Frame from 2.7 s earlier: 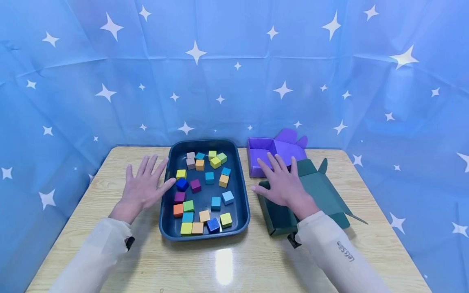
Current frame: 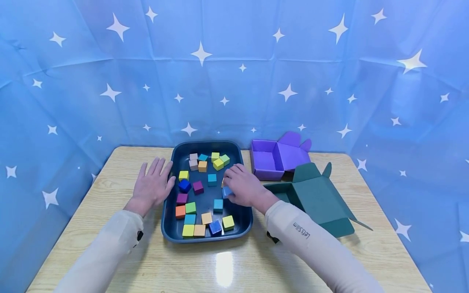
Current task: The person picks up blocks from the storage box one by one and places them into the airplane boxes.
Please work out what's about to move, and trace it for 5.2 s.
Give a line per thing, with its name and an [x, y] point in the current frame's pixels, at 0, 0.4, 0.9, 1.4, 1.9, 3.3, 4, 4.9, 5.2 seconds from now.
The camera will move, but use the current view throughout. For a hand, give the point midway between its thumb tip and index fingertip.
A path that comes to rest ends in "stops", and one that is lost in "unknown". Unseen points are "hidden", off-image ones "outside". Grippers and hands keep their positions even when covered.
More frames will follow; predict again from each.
light blue block: [227, 192] [235, 176] [260, 157] [263, 149] [260, 146] [255, 151] stops
right hand: [232, 192] [240, 178] [264, 158] [269, 150] [266, 147] [261, 153] [260, 153] [239, 158] [234, 176]

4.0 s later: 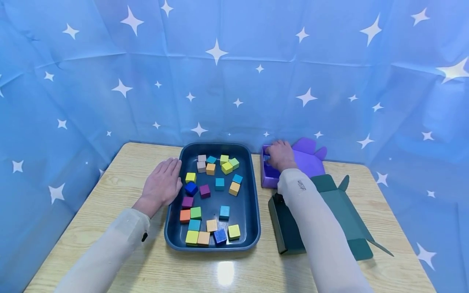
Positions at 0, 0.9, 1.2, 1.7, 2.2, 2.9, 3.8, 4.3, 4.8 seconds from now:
light orange block: [234, 188] [234, 188] [234, 188] [234, 188] [235, 189] [234, 190] [269, 155] [278, 154] [275, 159]
right hand: [272, 158] [251, 164] [244, 182] [241, 189] [240, 190] [238, 190] [274, 156] [283, 155] [281, 159]

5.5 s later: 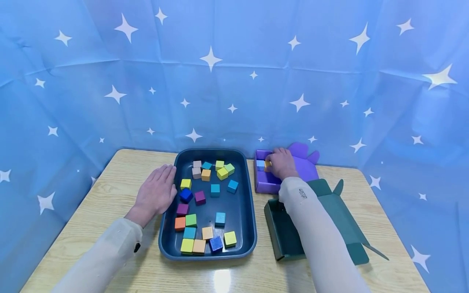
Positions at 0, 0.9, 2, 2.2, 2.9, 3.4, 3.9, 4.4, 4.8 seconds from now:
teal block: [232, 186] [232, 186] [232, 186] [232, 186] [230, 184] [241, 171] [267, 159] [277, 160] [275, 164]
right hand: [272, 166] [251, 162] [237, 185] [237, 185] [235, 185] [244, 170] [272, 158] [283, 161] [282, 163]

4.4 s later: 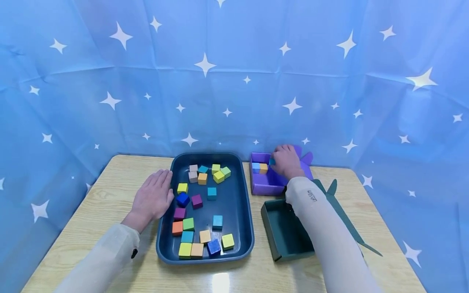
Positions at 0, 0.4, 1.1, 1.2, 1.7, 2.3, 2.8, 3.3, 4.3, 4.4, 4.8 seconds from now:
right hand: [278, 162] [277, 164] [275, 165] [273, 163] [248, 163] [224, 182] [227, 185] [224, 183] [219, 191] [219, 191] [220, 185]

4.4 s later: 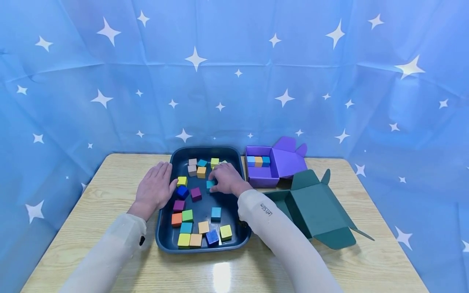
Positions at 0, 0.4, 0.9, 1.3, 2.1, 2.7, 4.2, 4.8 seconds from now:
teal block: [210, 186] [211, 179] [236, 156] [256, 154] [252, 163] stops
right hand: [214, 185] [215, 180] [241, 155] [261, 154] [257, 165] [256, 166] [211, 164] [196, 192]

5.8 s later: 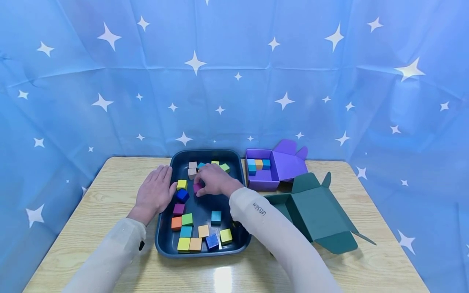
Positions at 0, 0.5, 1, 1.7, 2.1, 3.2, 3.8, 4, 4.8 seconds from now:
magenta block: [198, 188] [215, 168] [245, 154] [260, 164] [259, 166] stops
right hand: [201, 191] [218, 170] [248, 156] [265, 166] [264, 169] [263, 166] [233, 169] [223, 186] [218, 217]

